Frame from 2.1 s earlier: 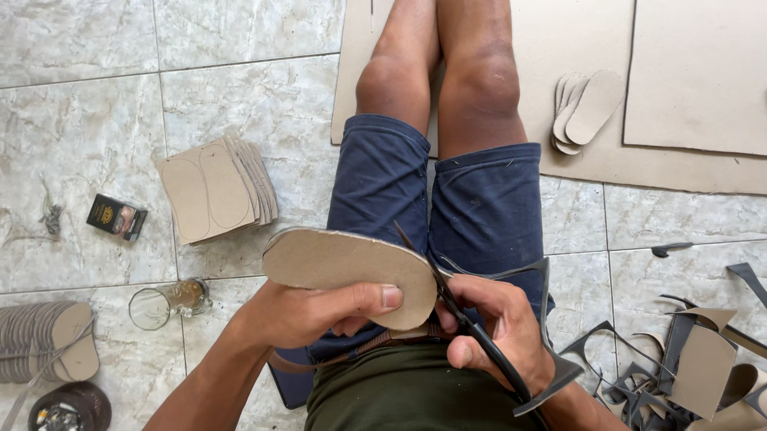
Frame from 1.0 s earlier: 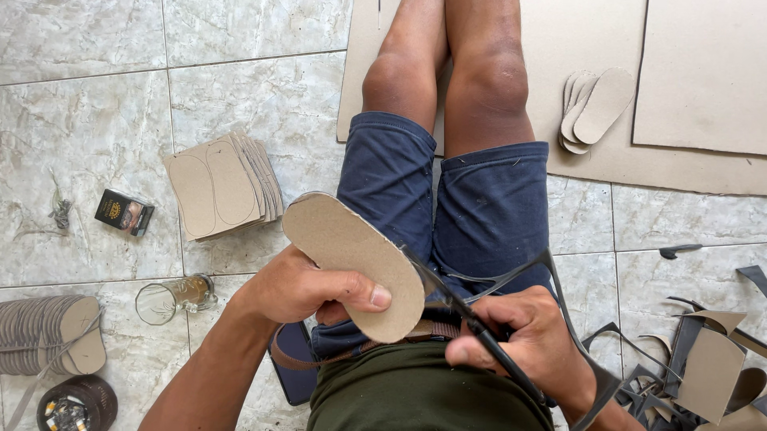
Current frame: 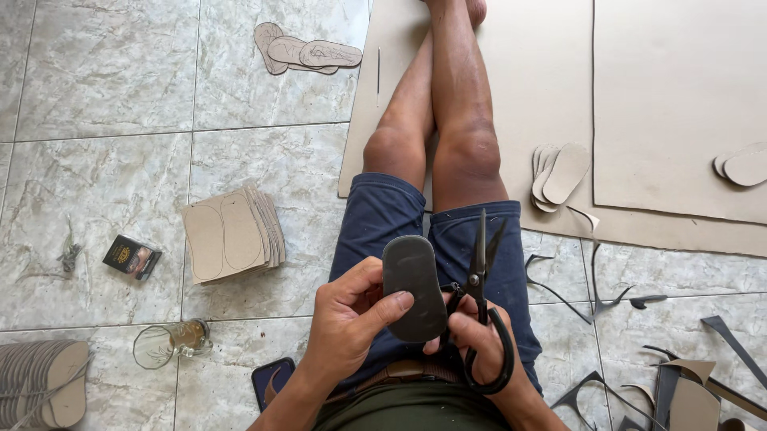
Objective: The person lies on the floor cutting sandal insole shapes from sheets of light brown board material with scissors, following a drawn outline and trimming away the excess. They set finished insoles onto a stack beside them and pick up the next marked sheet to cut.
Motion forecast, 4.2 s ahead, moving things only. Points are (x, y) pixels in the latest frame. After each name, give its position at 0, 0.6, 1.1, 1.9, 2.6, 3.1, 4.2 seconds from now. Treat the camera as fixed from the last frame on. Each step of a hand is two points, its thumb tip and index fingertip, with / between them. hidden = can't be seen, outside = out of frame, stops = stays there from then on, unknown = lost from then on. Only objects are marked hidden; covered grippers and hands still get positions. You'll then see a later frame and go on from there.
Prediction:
black scissors: (478, 293) (469, 327) (470, 325) (570, 262) (659, 319) (438, 293) (436, 309)
cut brown insole: (413, 287) (421, 321) (412, 325) (568, 179) stops
marked brown board sheet: (224, 236) (224, 236) (224, 236) (224, 236) (224, 236) (225, 235) (352, 194)
left hand: (406, 299)/(413, 281) (408, 298)/(420, 275) (404, 295)/(417, 280) (406, 305)/(418, 287) (307, 252)/(311, 237) (251, 252)/(211, 239) (382, 258)/(399, 276)
right hand: (459, 316)/(433, 307) (446, 347)/(452, 310) (450, 340)/(455, 335) (545, 257)/(558, 271) (615, 316)/(646, 315) (423, 323)/(431, 297) (435, 340)/(405, 294)

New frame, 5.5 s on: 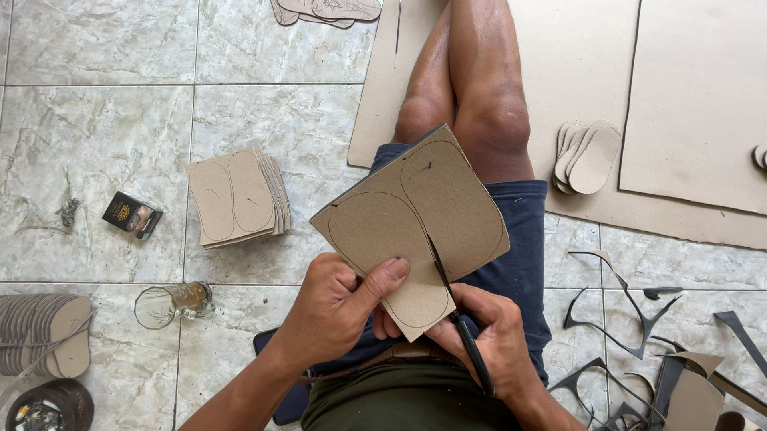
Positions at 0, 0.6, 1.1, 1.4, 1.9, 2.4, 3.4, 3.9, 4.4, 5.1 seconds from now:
black scissors: (457, 317) (461, 316) (470, 311) (469, 321) (470, 319) (462, 326) (470, 313) (469, 316) (459, 324) (469, 328)
marked brown board sheet: (410, 227) (429, 267) (442, 257) (442, 266) (440, 288) (431, 297) (402, 270) (386, 290) (367, 272) (382, 268)
left hand: (399, 267)/(408, 297) (411, 270)/(408, 303) (409, 250)/(415, 256) (417, 257)/(424, 266) (421, 271)/(429, 276) (417, 284)/(428, 293) (446, 300)/(438, 275) (416, 283)/(433, 296) (394, 279)/(401, 273) (396, 284)/(400, 274)
right hand: (426, 320)/(425, 299) (449, 343)/(435, 330) (438, 333)/(442, 306) (440, 332)/(450, 321) (453, 337)/(452, 324) (442, 346)/(450, 332) (452, 346)/(447, 314) (455, 354)/(455, 323) (445, 364)/(432, 323) (471, 368)/(438, 307)

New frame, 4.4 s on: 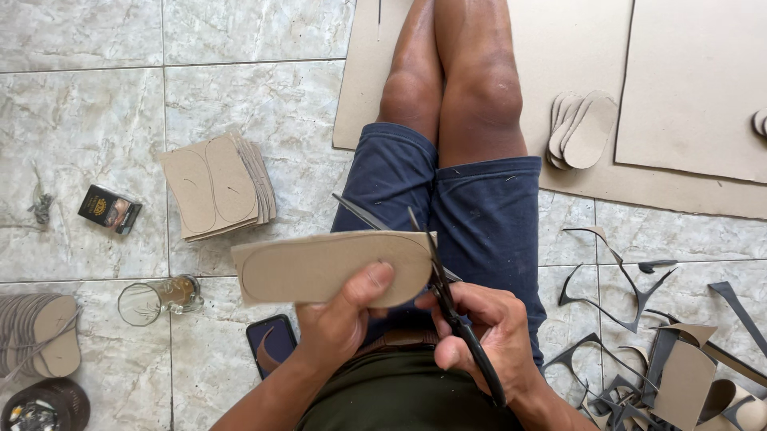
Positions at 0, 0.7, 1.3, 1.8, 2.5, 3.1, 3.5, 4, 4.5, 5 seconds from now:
black scissors: (451, 309) (461, 313) (454, 306) (451, 316) (456, 319) (474, 348) (483, 345) (460, 289) (459, 318) (455, 320)
marked brown board sheet: (348, 263) (360, 261) (362, 233) (373, 242) (385, 257) (410, 291) (429, 310) (435, 326) (414, 331) (396, 338)
left hand: (383, 266)/(390, 259) (384, 272)/(388, 260) (361, 247)/(369, 250) (374, 257)/(385, 250) (384, 248)/(391, 249) (403, 276)/(423, 272) (409, 275)/(418, 270) (415, 287)/(428, 284) (410, 292)/(426, 287) (408, 304)/(423, 305)
right hand: (436, 351)/(424, 308) (463, 354)/(429, 291) (452, 352)/(433, 313) (450, 366)/(431, 324) (430, 351)/(446, 338) (428, 348)/(435, 326) (437, 348)/(439, 311) (438, 344)/(436, 309) (438, 339)/(433, 316) (436, 349)/(428, 321)

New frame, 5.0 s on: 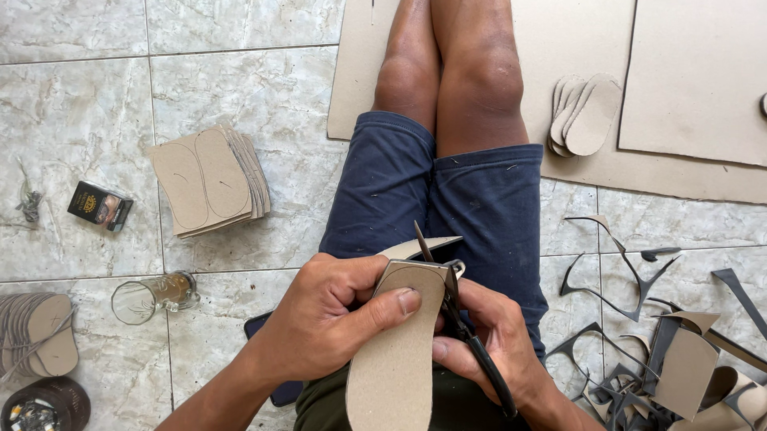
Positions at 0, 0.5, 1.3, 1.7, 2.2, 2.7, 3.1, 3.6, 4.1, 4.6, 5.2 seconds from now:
black scissors: (455, 314) (450, 319) (456, 299) (454, 308) (455, 308) (452, 312) (454, 320) (506, 282) (481, 268) (472, 283) (473, 256)
marked brown board sheet: (395, 335) (421, 251) (399, 223) (395, 222) (398, 218) (400, 209) (400, 206) (399, 181) stops
cut brown insole: hidden (348, 345) (353, 298) (352, 299) (342, 286) (332, 259) (336, 251) (437, 273) (423, 249) (429, 261) (426, 286)
left hand: (407, 300)/(422, 300) (385, 280)/(399, 290) (399, 280)/(417, 286) (397, 287)/(413, 290) (391, 284)/(394, 301) (378, 282)/(385, 282) (375, 280)/(364, 292) (405, 252)/(402, 204) (412, 265)/(421, 232) (416, 263)/(427, 231) (424, 266)/(431, 257)
right hand: (436, 344)/(429, 315) (435, 355)/(434, 334) (453, 343)/(424, 292) (457, 349)/(429, 303) (456, 353)/(421, 294) (453, 362)/(422, 311) (445, 369)/(454, 341) (451, 310)/(452, 292) (452, 294)/(446, 281) (446, 286)/(454, 284) (464, 279)/(453, 282)

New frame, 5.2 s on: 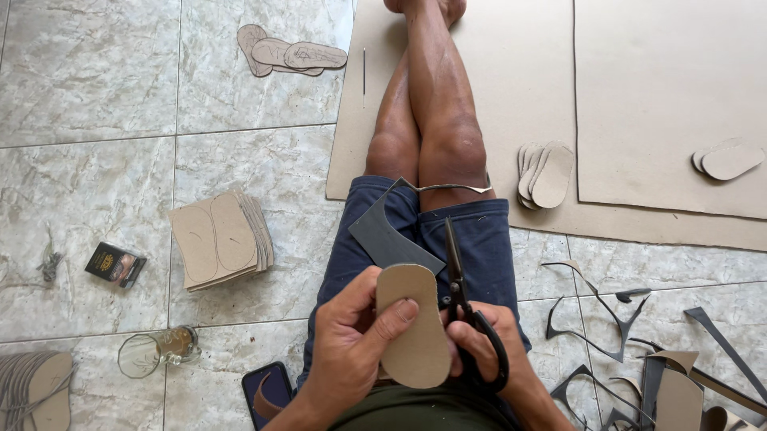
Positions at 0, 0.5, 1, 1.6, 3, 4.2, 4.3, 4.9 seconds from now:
black scissors: (460, 302) (467, 338) (476, 318) (484, 326) (470, 299) (521, 311) (526, 311) (601, 219)
marked brown board sheet: (389, 236) (389, 236) (389, 236) (389, 236) (389, 236) (383, 238) (385, 236) (347, 235)
cut brown insole: (413, 324) (390, 349) (394, 332) (390, 343) (407, 294) (470, 287) (474, 285) (587, 171)
left hand: (411, 306)/(417, 298) (403, 332)/(401, 336) (405, 318)/(398, 325) (401, 326)/(396, 334) (396, 296)/(406, 277) (422, 263)/(409, 253) (418, 265)/(402, 261) (340, 274)/(329, 238)
right hand: (453, 324)/(445, 329) (464, 393)/(455, 339) (463, 364)/(462, 319) (464, 366)/(491, 327) (458, 314)/(438, 316) (485, 318)/(483, 309) (488, 316)/(487, 307) (580, 207)/(576, 213)

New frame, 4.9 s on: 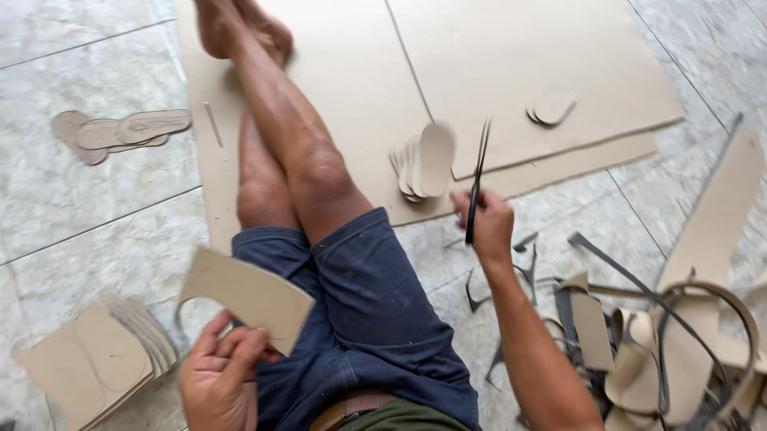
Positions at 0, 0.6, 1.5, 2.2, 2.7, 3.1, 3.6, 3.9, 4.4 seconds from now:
black scissors: (476, 189) (412, 280) (395, 370) (387, 369) (380, 365) (372, 364) (364, 361) (369, 369) (361, 355)
marked brown board sheet: (246, 297) (307, 302) (263, 400) (262, 406) (255, 422) outside outside outside (199, 382)
cut brown insole: (436, 158) (406, 172) stops
left hand: (257, 336)/(236, 303) (326, 329)/(324, 309) (300, 339)/(318, 328) (299, 346)/(319, 343) (304, 355)/(323, 356) (308, 360)/(327, 359) (300, 364)/(320, 365) (289, 381)/(276, 409) (300, 340)/(299, 323)
right hand: (455, 185)/(455, 190) (381, 316)/(376, 300) (346, 376)/(331, 340) (356, 386)/(354, 368) (358, 385)/(350, 369) (365, 388)/(341, 356) (354, 399)/(340, 373) (365, 410)/(356, 388) (350, 389)/(341, 363)

